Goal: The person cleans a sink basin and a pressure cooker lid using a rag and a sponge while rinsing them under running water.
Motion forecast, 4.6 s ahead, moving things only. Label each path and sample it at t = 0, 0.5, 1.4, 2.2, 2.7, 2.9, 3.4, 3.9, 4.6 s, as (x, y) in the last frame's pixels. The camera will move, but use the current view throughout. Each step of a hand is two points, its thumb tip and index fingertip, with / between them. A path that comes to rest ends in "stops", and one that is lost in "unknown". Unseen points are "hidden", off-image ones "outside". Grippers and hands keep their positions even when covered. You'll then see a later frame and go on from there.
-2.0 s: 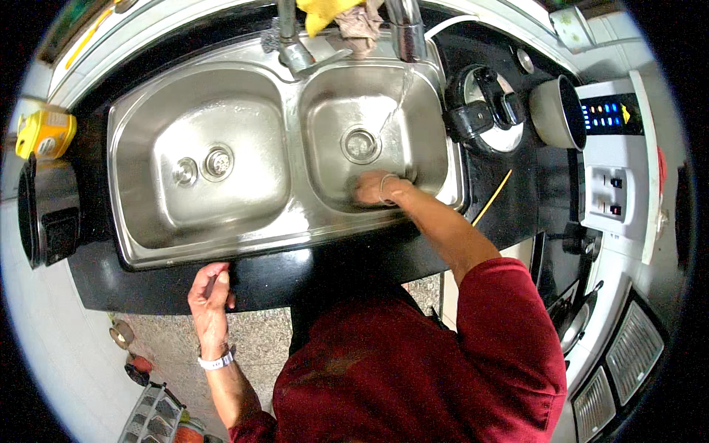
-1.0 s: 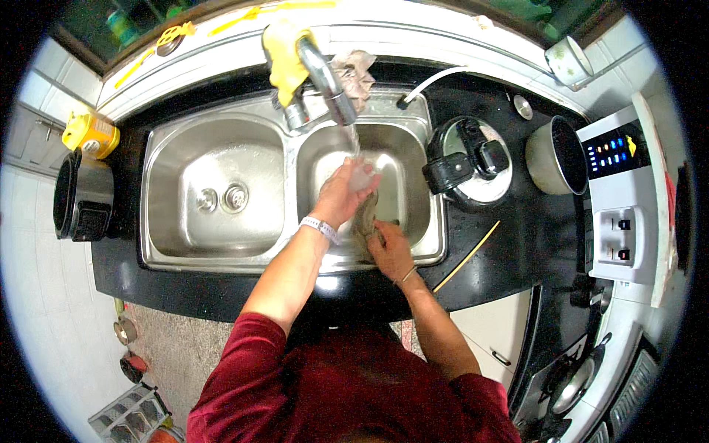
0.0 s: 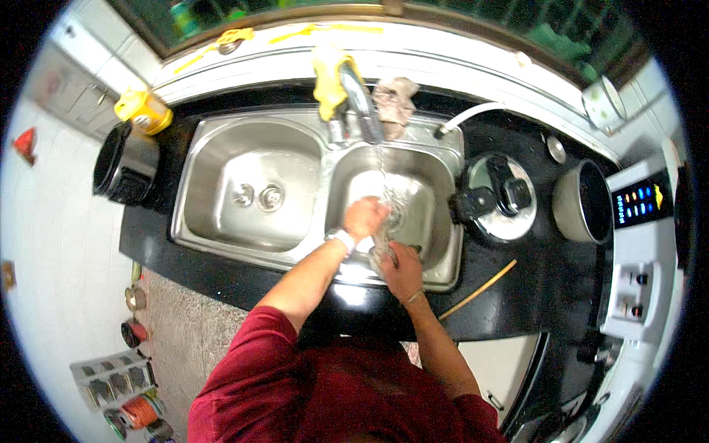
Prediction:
gray-brown cleaning rag: (382, 246) (385, 247) (385, 223) (361, 223) (389, 204) (383, 194) (383, 210) (383, 227) (358, 220)
left hand: (385, 210)/(378, 210) (373, 224)/(384, 213) (196, 265)/(184, 253) (355, 194)/(382, 203) (380, 179)/(383, 178) (357, 174)/(359, 165) (361, 197)/(376, 200) (398, 203)/(396, 206) (367, 196)/(376, 197)
right hand: (385, 258)/(391, 243) (391, 256)/(395, 242) (414, 205)/(415, 207) (340, 233)/(349, 235) (402, 193)/(392, 194) (409, 193)/(402, 190) (356, 205)/(362, 209) (397, 198)/(383, 195) (366, 195)/(374, 194)

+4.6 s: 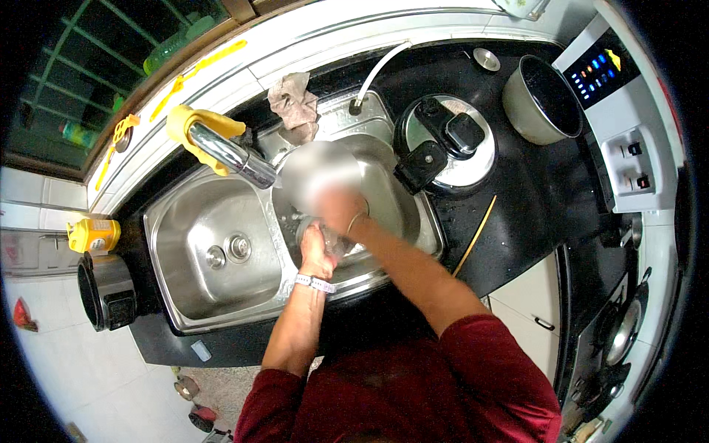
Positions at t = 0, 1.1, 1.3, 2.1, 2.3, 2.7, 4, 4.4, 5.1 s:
gray-brown cleaning rag: (321, 233) (280, 215) (286, 216) (294, 207) (284, 201) (275, 205) (335, 225) (344, 214) (352, 230)
left hand: (317, 207)/(328, 202) (264, 192)/(272, 201) (266, 184)/(276, 191) (240, 179)/(255, 179) (222, 182)/(240, 172) (217, 184)/(240, 167) (296, 219)/(339, 206) (352, 221)/(364, 220) (331, 224)/(368, 221)
right hand: (316, 206)/(324, 200) (367, 198)/(368, 197) (359, 221)/(354, 198) (348, 205)/(339, 197) (348, 190)/(339, 180) (312, 236)/(308, 205) (363, 183)/(334, 186) (324, 172)/(325, 178) (342, 183)/(332, 175)

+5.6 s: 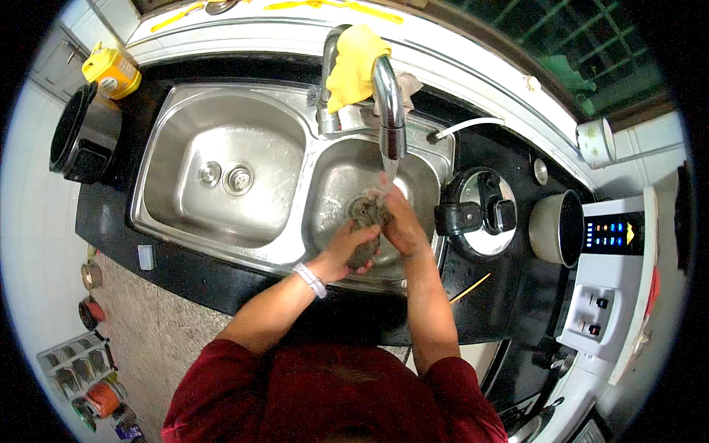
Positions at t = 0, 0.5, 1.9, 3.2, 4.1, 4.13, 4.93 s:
gray-brown cleaning rag: (367, 230) (386, 235) (347, 236) (380, 223) (365, 230) (366, 224) (356, 162)
left hand: (376, 230)/(377, 226) (381, 227)/(403, 237) (347, 212)/(364, 222) (394, 221)/(395, 211) (389, 272)/(390, 264) (389, 268)/(390, 259) (379, 205)/(379, 200)
right hand: (385, 197)/(377, 182) (408, 194)/(400, 189) (339, 282)/(338, 272) (392, 192)/(375, 187) (347, 212)/(336, 212) (349, 206)/(337, 202) (355, 145)/(349, 142)

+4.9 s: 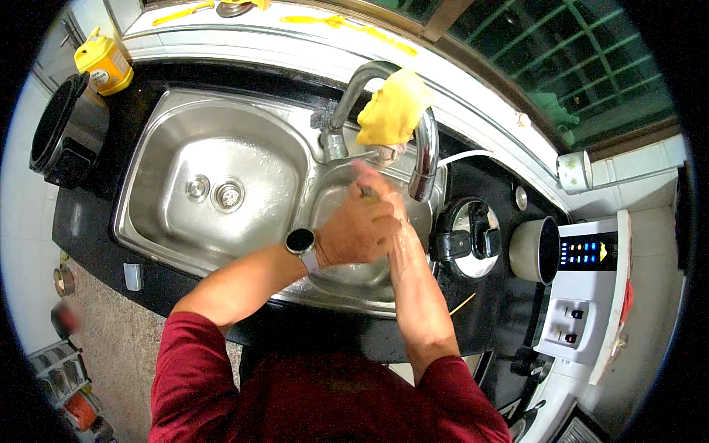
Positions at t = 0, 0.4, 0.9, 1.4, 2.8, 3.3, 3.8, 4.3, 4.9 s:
gray-brown cleaning rag: (369, 194) (389, 263) (378, 279) (363, 277) (200, 313) (244, 346) (368, 340) (428, 334) (330, 366)
wooden chopstick: (462, 303) (462, 303) (462, 303) (462, 303) (462, 303) (458, 307) (513, 316) stops
left hand: (391, 238)/(393, 233) (404, 333)/(408, 325) (396, 337)/(395, 327) (374, 329)/(379, 321) (150, 324)/(179, 304) (205, 348)/(230, 325) (349, 339)/(358, 321) (423, 356)/(421, 345) (274, 359)/(281, 330)
right hand: (366, 176)/(358, 171) (365, 239)/(345, 251) (353, 257)/(342, 270) (342, 259)/(336, 264) (378, 323)/(389, 317) (422, 316)/(430, 312) (490, 326)/(497, 325) (439, 328)/(430, 303) (392, 389)/(384, 376)

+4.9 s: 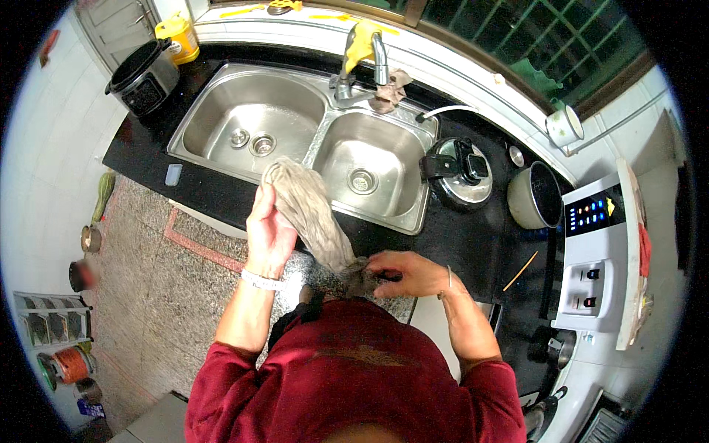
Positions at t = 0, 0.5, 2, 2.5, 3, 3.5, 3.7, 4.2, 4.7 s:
gray-brown cleaning rag: (314, 219) (295, 215) (260, 260) (301, 287) (432, 259) (476, 172) (460, 182) (463, 196) (456, 211)
steel pressure cooker lid with black handle: (460, 173) (460, 173) (460, 173) (460, 173) (460, 173) (459, 178) (458, 180) (460, 198) (451, 213)
left hand: (268, 184)/(280, 170) (245, 219)/(244, 207) (223, 271)/(226, 260) (251, 286)/(254, 266) (389, 212)/(381, 212) (451, 146)/(445, 127) (443, 170)/(444, 153) (439, 216)/(444, 186) (425, 199)/(411, 187)
right hand: (378, 283)/(369, 265) (363, 197)/(348, 183) (298, 265)/(297, 249) (360, 276)/(370, 268) (507, 257)/(511, 260) (478, 159)/(498, 150) (452, 169)/(469, 154) (452, 201)/(468, 184) (476, 208)/(478, 203)

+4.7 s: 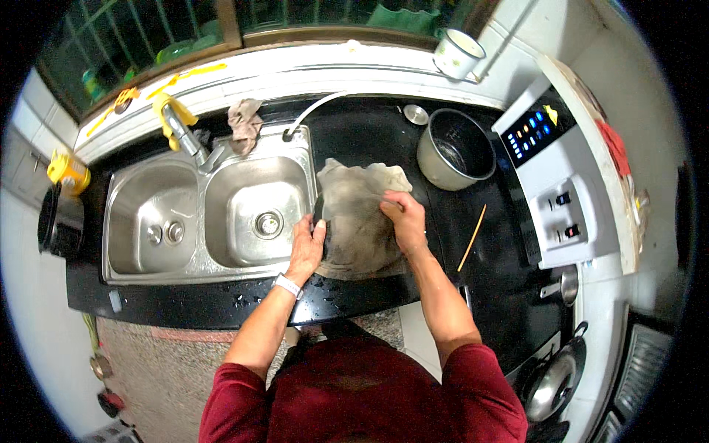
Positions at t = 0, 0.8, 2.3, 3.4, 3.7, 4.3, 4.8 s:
gray-brown cleaning rag: (361, 219) (358, 198) (370, 258) (429, 255) (395, 206) (344, 120) (351, 218)
steel pressure cooker lid with black handle: (359, 221) (367, 221) (365, 224) (364, 232) (315, 237) (215, 291) (204, 272)
left hand: (322, 223)/(308, 214) (344, 236)/(322, 220) (345, 228)/(318, 220) (323, 236)/(328, 227) (270, 250)/(270, 229) (168, 333)/(181, 324) (155, 317)/(165, 304)
right hand: (382, 206)/(383, 199) (324, 217)/(320, 208) (338, 269)/(341, 261) (435, 258)/(439, 244) (381, 219)/(391, 199) (320, 131)/(327, 119) (353, 218)/(353, 207)

